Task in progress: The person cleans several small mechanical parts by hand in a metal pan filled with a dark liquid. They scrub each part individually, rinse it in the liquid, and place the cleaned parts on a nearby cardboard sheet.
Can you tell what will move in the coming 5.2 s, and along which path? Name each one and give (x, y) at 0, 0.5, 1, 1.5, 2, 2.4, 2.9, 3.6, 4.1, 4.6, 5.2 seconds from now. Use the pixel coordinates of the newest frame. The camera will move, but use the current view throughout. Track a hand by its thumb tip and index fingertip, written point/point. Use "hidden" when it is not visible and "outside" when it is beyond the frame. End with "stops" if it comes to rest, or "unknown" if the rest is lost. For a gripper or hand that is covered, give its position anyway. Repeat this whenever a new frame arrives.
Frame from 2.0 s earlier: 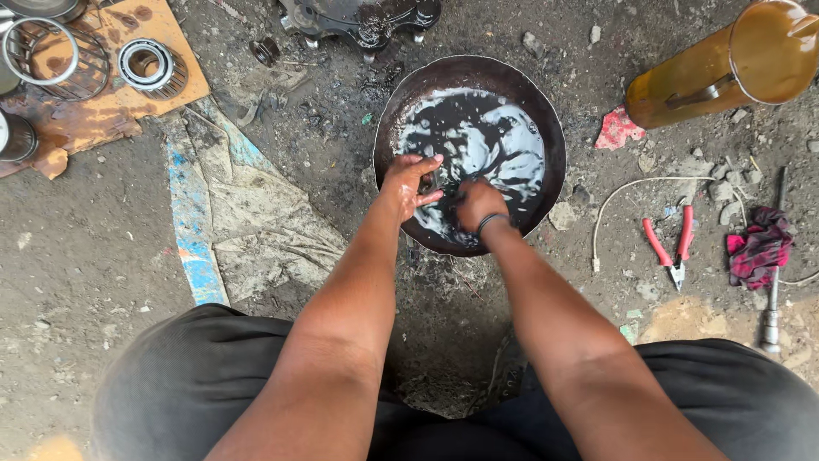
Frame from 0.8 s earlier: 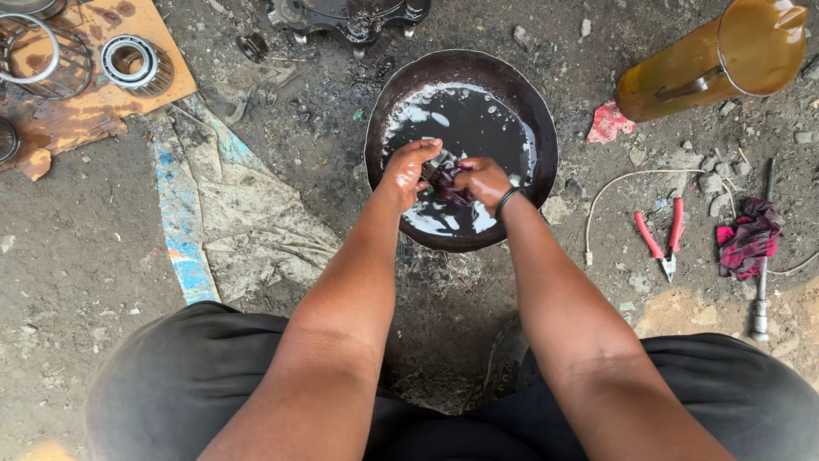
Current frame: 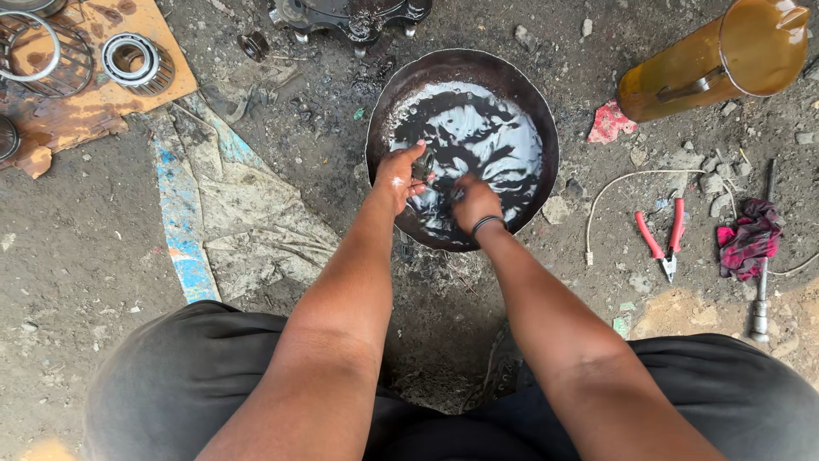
metal castle nut: (421, 168) (424, 171) (435, 155) (422, 160) (427, 165) (424, 172) (446, 146) (453, 164) (502, 101) (430, 137) (58, 37)
small wet maroon rag: (456, 195) (432, 167) (463, 177) (458, 184) (436, 169) (422, 186) (459, 156) (464, 168) (468, 177) (445, 174) (423, 172)
left hand: (421, 143)/(420, 155) (422, 145)/(423, 153) (432, 132)/(438, 139) (410, 134)/(421, 146) (420, 136)/(427, 150) (425, 149)/(430, 163) (445, 116)/(453, 127) (455, 141)/(448, 149) (453, 65)/(458, 98) (410, 119)/(407, 113) (28, 32)/(41, 42)
right hand: (456, 201)/(462, 175) (436, 183)/(433, 168) (474, 157)/(465, 167) (456, 194)/(467, 174) (440, 157)/(452, 153) (435, 194)/(428, 175) (468, 144)/(458, 146) (441, 181)/(456, 130) (485, 134)/(486, 111) (411, 151)/(424, 125) (413, 190)/(430, 146)

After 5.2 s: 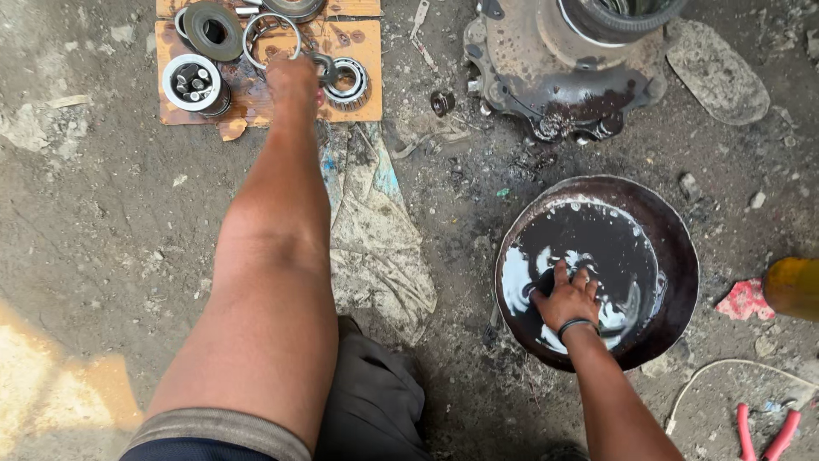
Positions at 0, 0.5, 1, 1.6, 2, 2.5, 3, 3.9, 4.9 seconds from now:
metal castle nut: (321, 68) (324, 35) (348, 29) (377, 60) stops
small wet maroon rag: (546, 282) (538, 291) (535, 293) (549, 291) (585, 275) (602, 276) (610, 270) (591, 282) (586, 295)
left hand: (306, 59)/(307, 67) (324, 37)/(298, 45) (341, 30)/(336, 31) (565, 162)/(569, 152) (565, 276)/(580, 251) (578, 299)/(586, 279) (611, 257)/(605, 253) (666, 274)/(653, 265) (748, 294)/(733, 272)
right hand: (532, 295)/(563, 262) (532, 294)/(557, 262) (534, 297)/(556, 266) (542, 302)/(566, 269) (593, 286)/(599, 269) (608, 287)/(611, 275) (608, 278)/(627, 254) (596, 249)/(599, 249) (580, 309)/(579, 294)

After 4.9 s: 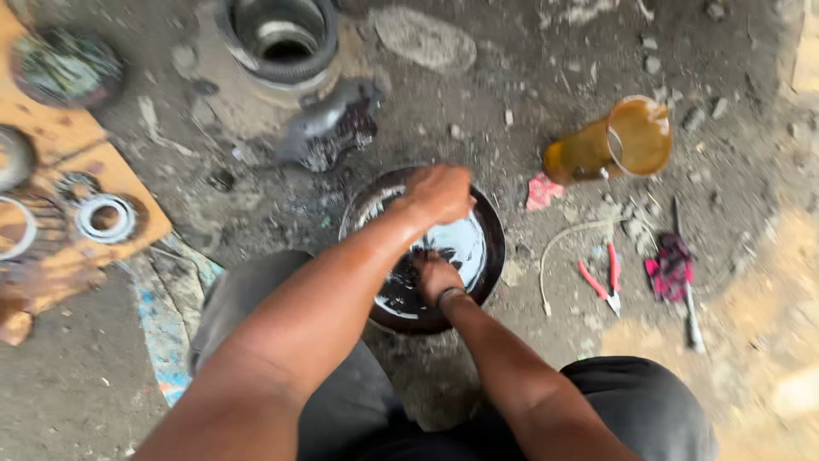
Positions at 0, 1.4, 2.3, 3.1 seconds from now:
small wet maroon rag: (420, 256) (431, 230) (427, 227) (436, 213)
left hand: (473, 197)/(461, 185) (428, 194)/(427, 203) (424, 201)/(422, 212) (435, 207)/(434, 208)
right hand: (422, 270)/(416, 258) (435, 224)/(430, 211) (433, 212)/(422, 213) (433, 229)/(448, 195)

